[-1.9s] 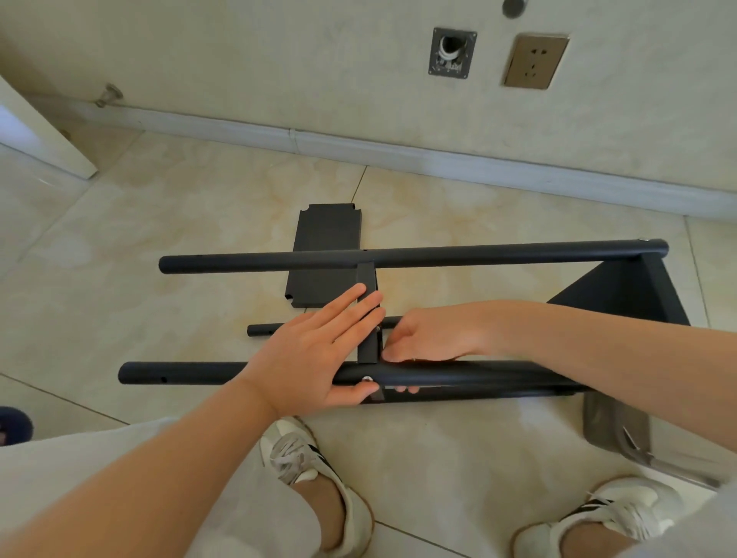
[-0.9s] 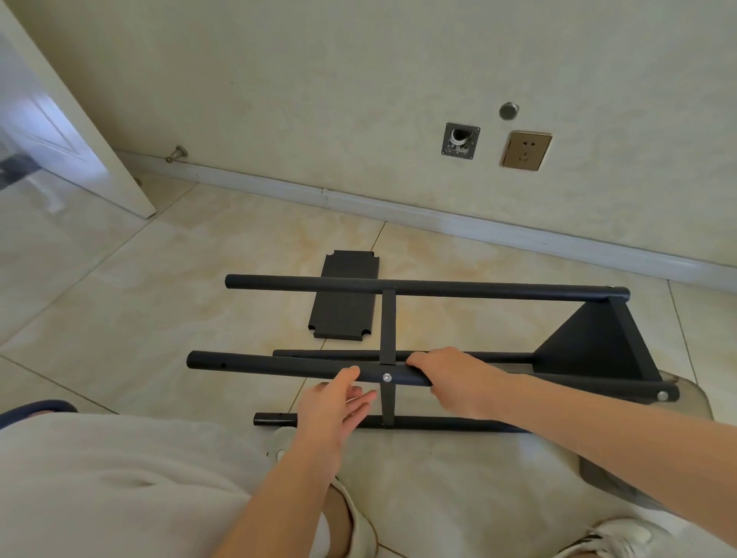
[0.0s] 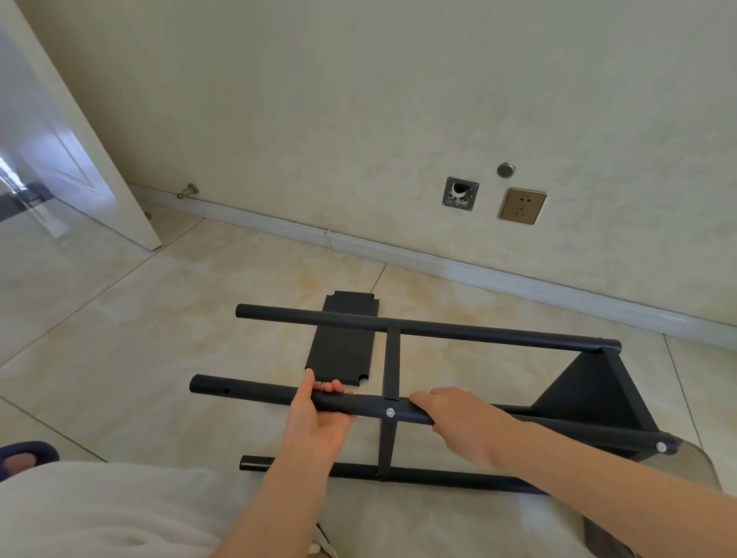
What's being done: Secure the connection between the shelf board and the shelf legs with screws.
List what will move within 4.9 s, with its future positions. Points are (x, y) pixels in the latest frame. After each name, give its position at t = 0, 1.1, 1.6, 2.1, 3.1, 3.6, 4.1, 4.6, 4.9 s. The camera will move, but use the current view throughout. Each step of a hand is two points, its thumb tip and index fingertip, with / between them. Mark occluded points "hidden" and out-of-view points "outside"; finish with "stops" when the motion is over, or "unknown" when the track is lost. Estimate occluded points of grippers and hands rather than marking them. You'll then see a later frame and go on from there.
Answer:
black metal shelf rack: (403, 391) (431, 287) (480, 298) (495, 284) (493, 303) (490, 298) (481, 299) stops
left hand: (316, 369)/(322, 382) (424, 199)/(415, 206) (485, 208)/(472, 211) (479, 221)/(482, 211) (438, 285)/(413, 305) (510, 415)/(506, 330) (512, 389)/(489, 349) (507, 387)/(484, 347) (506, 387)/(485, 345)
right hand: (435, 420)/(410, 408) (517, 247)/(510, 241) (553, 251)/(552, 212) (565, 265)/(582, 221) (551, 332)/(542, 317) (548, 328)/(537, 319) (542, 329)/(531, 317) (600, 414)/(608, 429) (600, 477)/(635, 483)

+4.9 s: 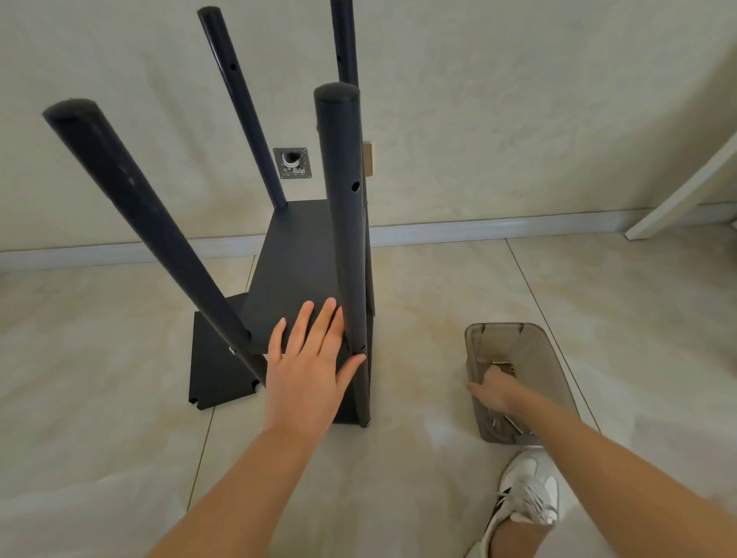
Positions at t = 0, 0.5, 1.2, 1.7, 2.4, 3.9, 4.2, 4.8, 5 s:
translucent grey plastic box: (521, 377) (493, 380) (429, 404) (434, 410) stops
left hand: (355, 350)/(331, 316) (353, 350)/(328, 317) (354, 349)/(326, 322) (353, 350)/(329, 319) (355, 349)/(332, 320) (309, 354)/(318, 356) (341, 342)/(341, 345) (341, 333)/(345, 338) (343, 335)/(346, 341)
right hand: (470, 384)/(497, 375) (456, 400)/(460, 406) (390, 413)/(401, 427) (427, 423)/(425, 411) (437, 437)/(431, 426) (383, 374)/(374, 356) (378, 370)/(369, 353) (382, 362)/(367, 350) (379, 363)/(366, 352)

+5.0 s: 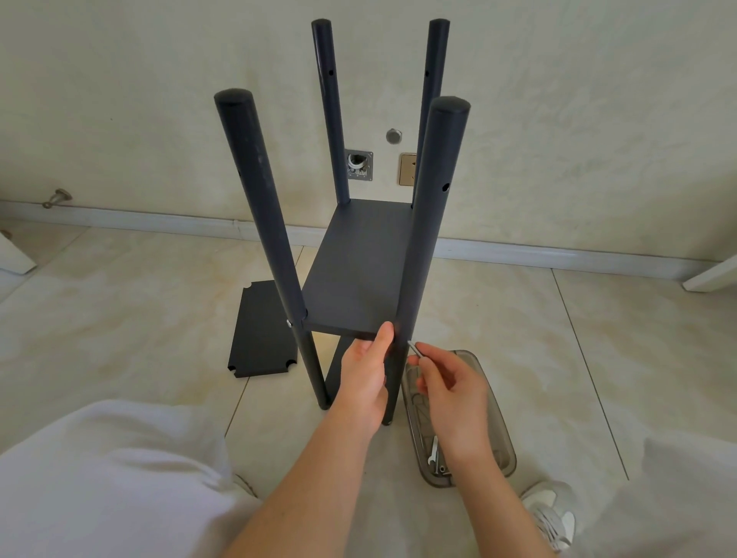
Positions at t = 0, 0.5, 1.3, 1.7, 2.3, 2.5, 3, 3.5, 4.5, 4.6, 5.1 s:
left hand: (392, 327)/(393, 332) (391, 325)/(394, 332) (390, 325)/(396, 330) (390, 325)/(394, 329) (390, 323)/(397, 324) (389, 322)/(396, 323) (390, 321)/(400, 322) (393, 321)/(401, 321) (410, 357)/(386, 317) (414, 348)/(390, 315) (410, 342)/(394, 315)
right hand: (423, 357)/(416, 343) (418, 351)/(413, 336) (414, 347)/(412, 340) (414, 347)/(415, 343) (416, 346)/(415, 342) (416, 347)/(416, 342) (416, 347)/(414, 345) (415, 344)/(416, 341) (414, 336)/(416, 335) (412, 335)/(418, 329) (421, 317)/(409, 320)

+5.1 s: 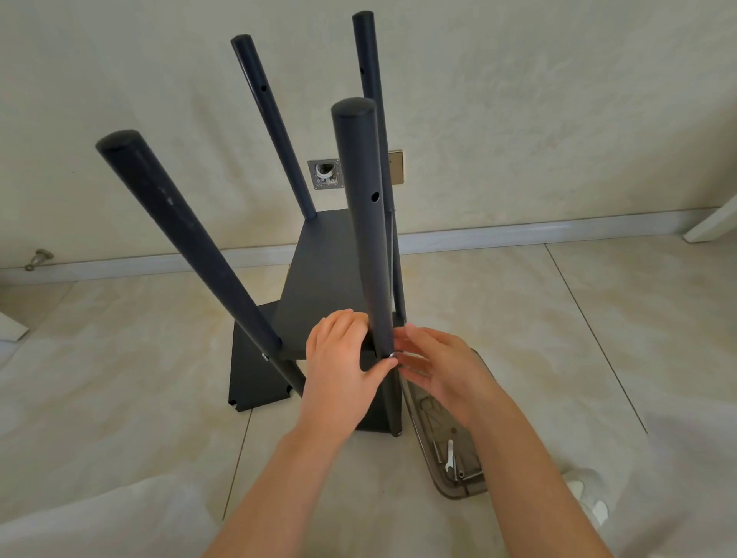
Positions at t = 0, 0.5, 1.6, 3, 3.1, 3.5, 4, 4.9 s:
black metal shelf rack: (329, 284) (323, 283) (336, 284) (341, 282) (340, 283) (335, 286) (322, 291) (245, 344)
silver screw: (391, 356) (383, 354) (382, 357) (383, 355) (382, 356) (383, 355) (386, 359) (302, 390)
small silver nut: hidden hidden hidden (505, 391) (500, 378) (440, 329) hidden hidden
left hand: (395, 355)/(374, 330) (389, 352)/(377, 311) (384, 352)/(367, 327) (384, 352)/(371, 321) (384, 352)/(373, 321) (384, 349)/(368, 328) (386, 354)/(372, 326) (306, 392)/(286, 363)
right hand: (403, 328)/(392, 332) (389, 326)/(374, 332) (465, 416)/(467, 410) (507, 388)/(507, 395) (497, 374)/(494, 381) (447, 327)/(446, 326) (379, 344)/(379, 349) (332, 355)/(328, 359)

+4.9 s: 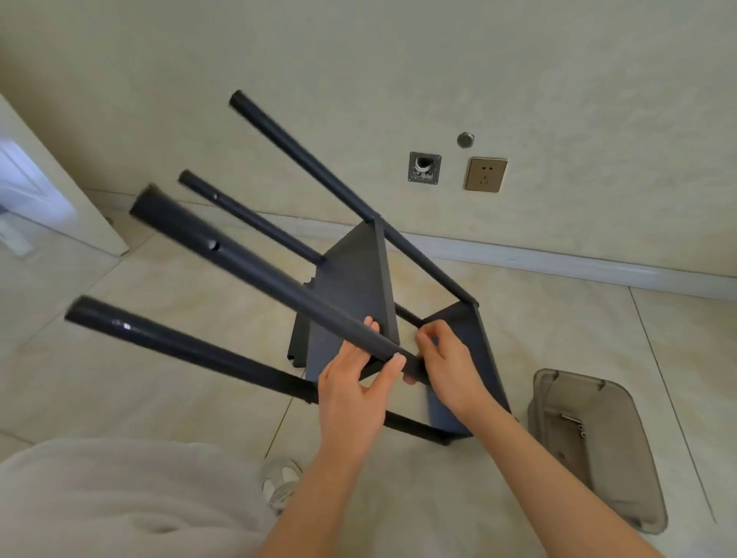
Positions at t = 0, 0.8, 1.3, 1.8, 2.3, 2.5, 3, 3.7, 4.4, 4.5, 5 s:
black metal shelf rack: (351, 301) (352, 339) (355, 354) (354, 359) (353, 363) (356, 362) (358, 361) (356, 353) (354, 338) stops
silver screw: (398, 354) (341, 404) (342, 421) (338, 431) (337, 442) (337, 441) (339, 439) (338, 430) (343, 409) stops
small silver nut: hidden hidden (386, 393) (382, 400) (379, 406) (377, 408) (373, 414) (368, 399) (357, 386) (353, 390) (352, 391)
left hand: (401, 358)/(390, 326) (345, 403)/(341, 401) (345, 419)/(347, 416) (339, 430)/(342, 433) (342, 431)/(318, 414) (343, 433)/(338, 361) (344, 432)/(348, 376) (342, 426)/(348, 375) (347, 409)/(350, 361) stops
right hand: (422, 333)/(416, 336) (375, 383)/(374, 387) (373, 396)/(372, 399) (372, 398)/(374, 402) (372, 400)/(376, 407) (371, 402)/(376, 407) (370, 410)/(374, 415) (364, 397)/(368, 398) (358, 384)/(353, 385) (353, 389)/(350, 388) (349, 387)/(348, 389)

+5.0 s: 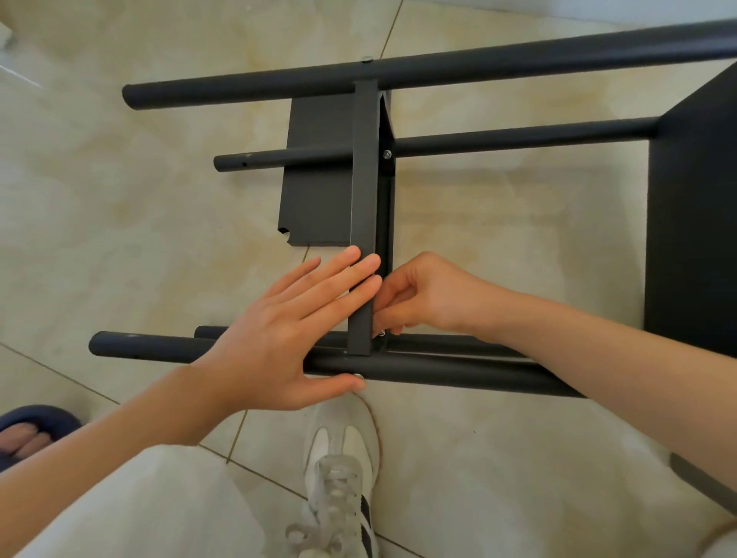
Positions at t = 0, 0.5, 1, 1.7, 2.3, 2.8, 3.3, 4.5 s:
right hand: (371, 324)/(370, 325) (368, 335)/(362, 338) (365, 340)/(361, 345) (359, 334)/(364, 346) (364, 339)/(364, 348) (360, 335)/(367, 347) (359, 337)/(361, 350) (364, 341)/(366, 351)

